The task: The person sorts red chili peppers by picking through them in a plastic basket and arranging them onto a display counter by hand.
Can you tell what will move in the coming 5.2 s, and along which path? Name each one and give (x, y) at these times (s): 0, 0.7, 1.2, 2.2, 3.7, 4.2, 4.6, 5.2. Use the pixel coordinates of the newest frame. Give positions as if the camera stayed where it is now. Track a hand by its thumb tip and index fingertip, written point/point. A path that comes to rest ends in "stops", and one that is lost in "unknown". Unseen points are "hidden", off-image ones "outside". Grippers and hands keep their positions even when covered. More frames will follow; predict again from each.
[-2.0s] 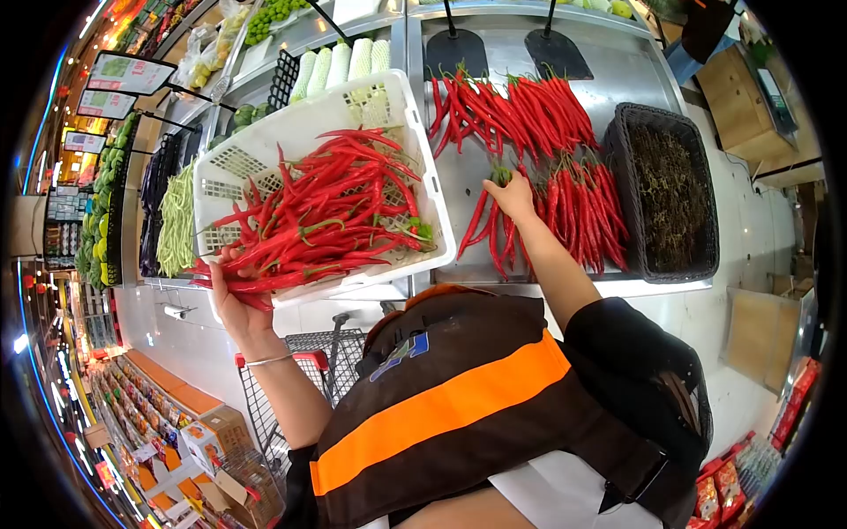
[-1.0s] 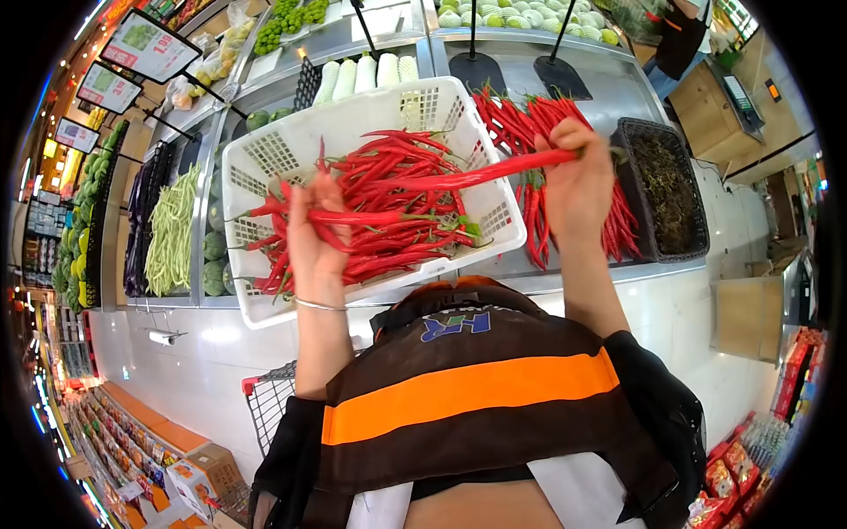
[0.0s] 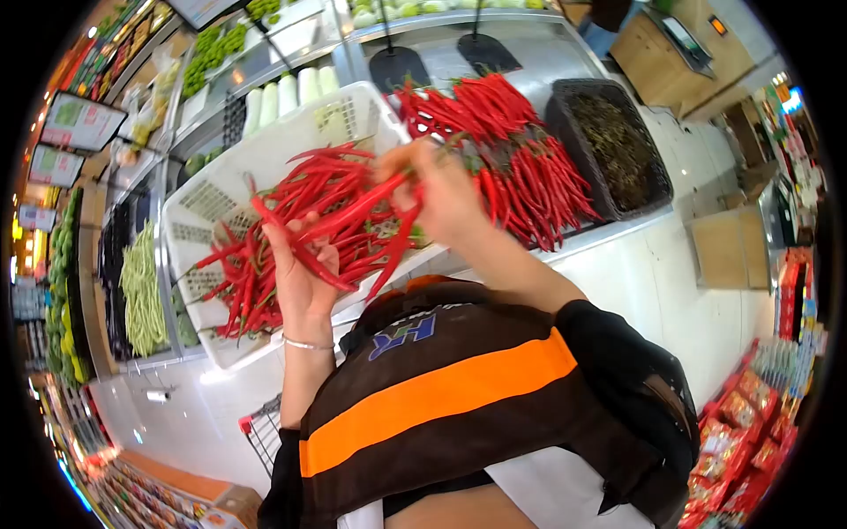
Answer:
bunch of red chili peppers: (377, 225) (402, 219) (478, 187) (511, 185) (285, 206) (294, 219) (336, 146) (308, 170)
left hand: (266, 227)/(297, 225) (408, 259)/(399, 249) (335, 276)/(325, 239) (298, 219)/(289, 206) (212, 242)/(224, 228) (228, 240)/(257, 209) (223, 236)/(230, 244) (190, 221)/(204, 208)
right hand: (427, 143)/(386, 167) (381, 173)/(363, 163) (541, 117)/(512, 127) (554, 124)/(541, 123) (293, 176)/(276, 169) (287, 198)/(272, 202) (408, 48)/(373, 69) (276, 187)/(268, 153)

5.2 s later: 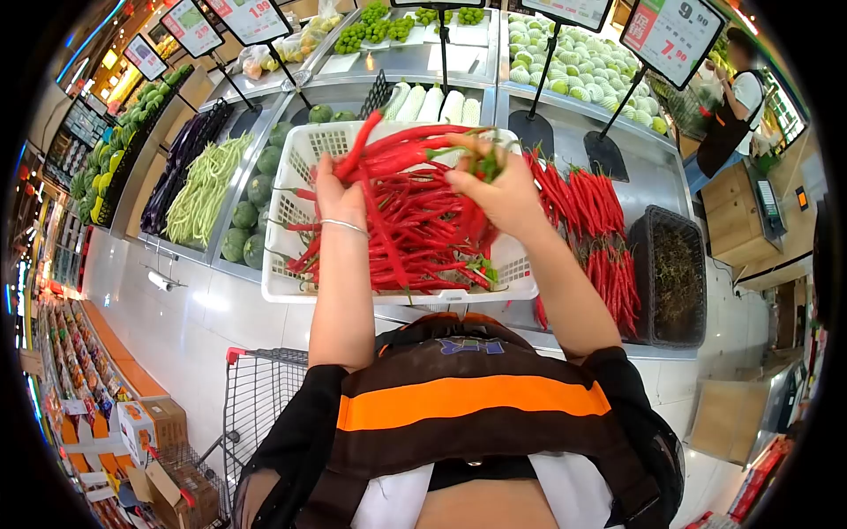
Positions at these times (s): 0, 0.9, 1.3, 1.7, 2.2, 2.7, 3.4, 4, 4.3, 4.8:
bunch of red chili peppers: (457, 179) (448, 202) (540, 162) (624, 261) (561, 275) (559, 263) stops
bunch of red chili peppers: hidden hidden hidden hidden hidden (459, 195) (456, 196) (427, 130) (459, 209) (440, 217)
left hand: (322, 155)/(342, 153) (398, 154)/(396, 149) (375, 161)/(382, 169) (379, 164)/(343, 151) (459, 243)/(440, 195) (456, 213)/(475, 173) (461, 209)/(472, 189) (443, 102)/(447, 101) (485, 200)/(492, 186) (436, 175)/(444, 168)
right hand: (450, 177)/(451, 148) (440, 171)/(429, 143) (597, 130)/(587, 118) (628, 218)/(622, 215) (559, 241)/(567, 238) (562, 271)/(571, 260) (554, 258)/(553, 251) (570, 215)/(566, 205) (485, 178)/(479, 179) (489, 246)/(484, 233)

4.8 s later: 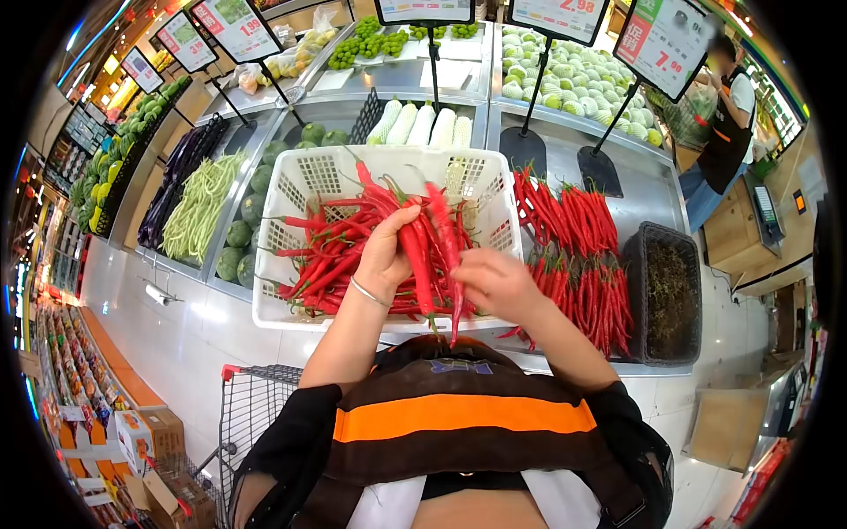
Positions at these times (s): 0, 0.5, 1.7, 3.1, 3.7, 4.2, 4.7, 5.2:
bunch of red chili peppers: (421, 251) (461, 265) (456, 247) (549, 279) (623, 266) (535, 303) (544, 294) (544, 294)
single thin red chili pepper: hidden hidden hidden (438, 231) (491, 252) (464, 249) (457, 255) (442, 265)
left hand: (417, 208)/(426, 200) (478, 262)/(481, 234) (433, 202)/(446, 210) (427, 190)/(444, 202) (476, 217)/(501, 241) (451, 234)/(464, 232) (445, 244)/(452, 234) (422, 253)/(424, 248)
right hand: (470, 280)/(464, 268) (464, 236)/(453, 224) (513, 269)/(514, 229) (541, 261)/(545, 229) (652, 238)/(649, 228) (521, 265)/(524, 267) (555, 252)/(560, 243) (481, 291)/(474, 278)

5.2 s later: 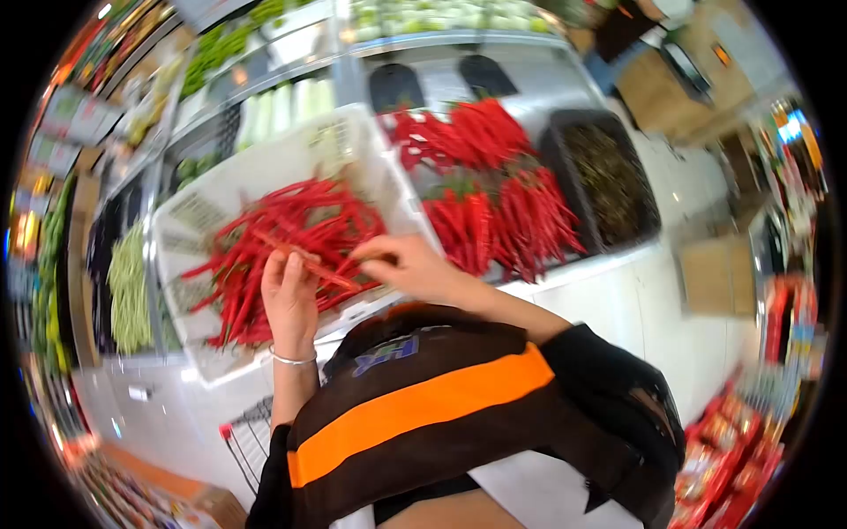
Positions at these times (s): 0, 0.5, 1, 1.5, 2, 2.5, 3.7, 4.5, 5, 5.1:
white plastic basket: (291, 245) (291, 245) (291, 245) (291, 245) (291, 245) (272, 244) (282, 244) stops
single thin red chili pepper: (311, 264) (235, 481) (328, 452) (271, 458) hidden hidden hidden hidden hidden hidden
bunch of red chili peppers: hidden hidden hidden hidden (249, 279) (286, 229) (374, 226) (310, 182) (206, 247) (205, 245)
left hand: (293, 258)/(294, 251) (226, 482)/(225, 476) (314, 445)/(315, 445) (196, 310)/(187, 307) (209, 288)/(205, 289) (124, 249)/(123, 256) (193, 241)/(187, 217) (190, 194)/(205, 194) (127, 232)/(132, 226) (131, 238)/(137, 233)
right hand: (373, 267)/(361, 255) (382, 262)/(374, 256) (364, 286)/(355, 278) (287, 299)/(268, 272) (261, 294)/(226, 250) (294, 168)/(279, 158) (380, 143)/(375, 157) (311, 140)/(307, 125) (272, 247)/(247, 229) (273, 254)/(242, 233)

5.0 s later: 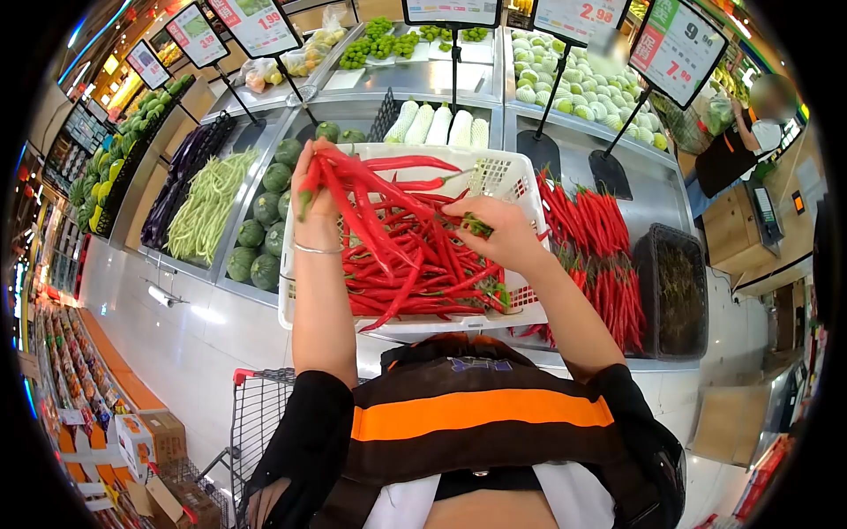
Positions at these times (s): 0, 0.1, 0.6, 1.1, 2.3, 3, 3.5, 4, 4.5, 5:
bunch of red chili peppers: (397, 201) (392, 199) (473, 206) (487, 235) (460, 233) (482, 252) (506, 214) (465, 237) (564, 209) (574, 221)
left hand: (305, 141)/(315, 140) (303, 150)/(312, 149) (370, 167)/(377, 173) (470, 225)/(464, 218) (319, 146)/(327, 145) (324, 168)/(343, 170) (350, 157)/(379, 158) (462, 153)/(477, 148) (488, 221)/(466, 173) (446, 304)/(437, 276)
right hand: (462, 233)/(452, 207) (455, 239)/(442, 207) (513, 171)/(512, 171) (493, 197)/(494, 195) (464, 207)/(458, 187) (468, 205)/(466, 183) (550, 159)/(541, 157) (446, 204)/(453, 187) (568, 165)/(570, 160) (566, 189)/(563, 194)

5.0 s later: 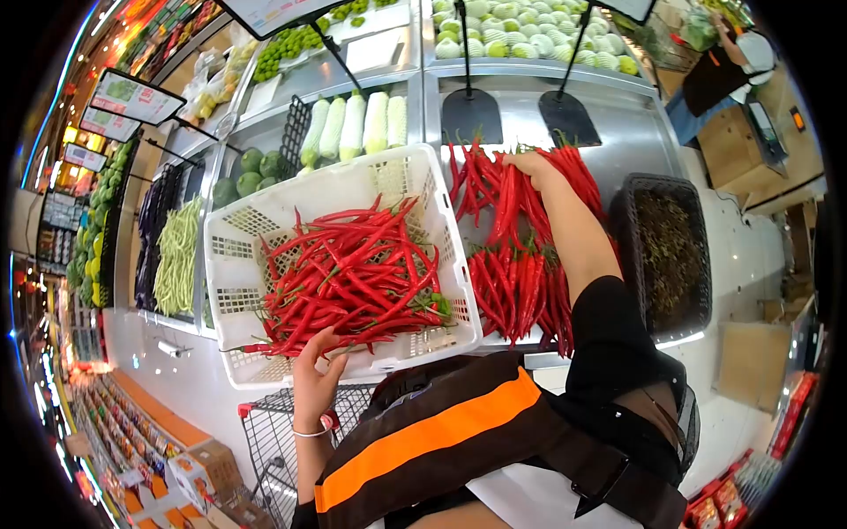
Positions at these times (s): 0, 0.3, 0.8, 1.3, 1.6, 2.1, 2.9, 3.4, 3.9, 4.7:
bunch of red chili peppers: (513, 201) (515, 189) (515, 183) (515, 183) (515, 183) (515, 183) (515, 183) (515, 183) (515, 183) hidden
bunch of red chili peppers: hidden hidden hidden (359, 231) (359, 224) (265, 226) (286, 250) (321, 260) (345, 255) (248, 286)
left hand: (345, 358)/(331, 330) (343, 354)/(329, 330) (366, 256)/(363, 227) (376, 236)/(370, 217) (373, 239)/(367, 222) (274, 227)/(256, 212) (311, 267)/(294, 230) (329, 296)/(330, 258) (335, 311)/(343, 274) (212, 260)/(218, 262)
right hand: (502, 160)/(502, 163) (504, 149)/(512, 154) (511, 128)/(528, 123) (534, 286)/(532, 278) (460, 314)/(469, 284) (467, 316)/(477, 287) (282, 241)/(281, 225) (309, 234)/(329, 231) (372, 181)/(363, 199) (344, 229)/(345, 208)

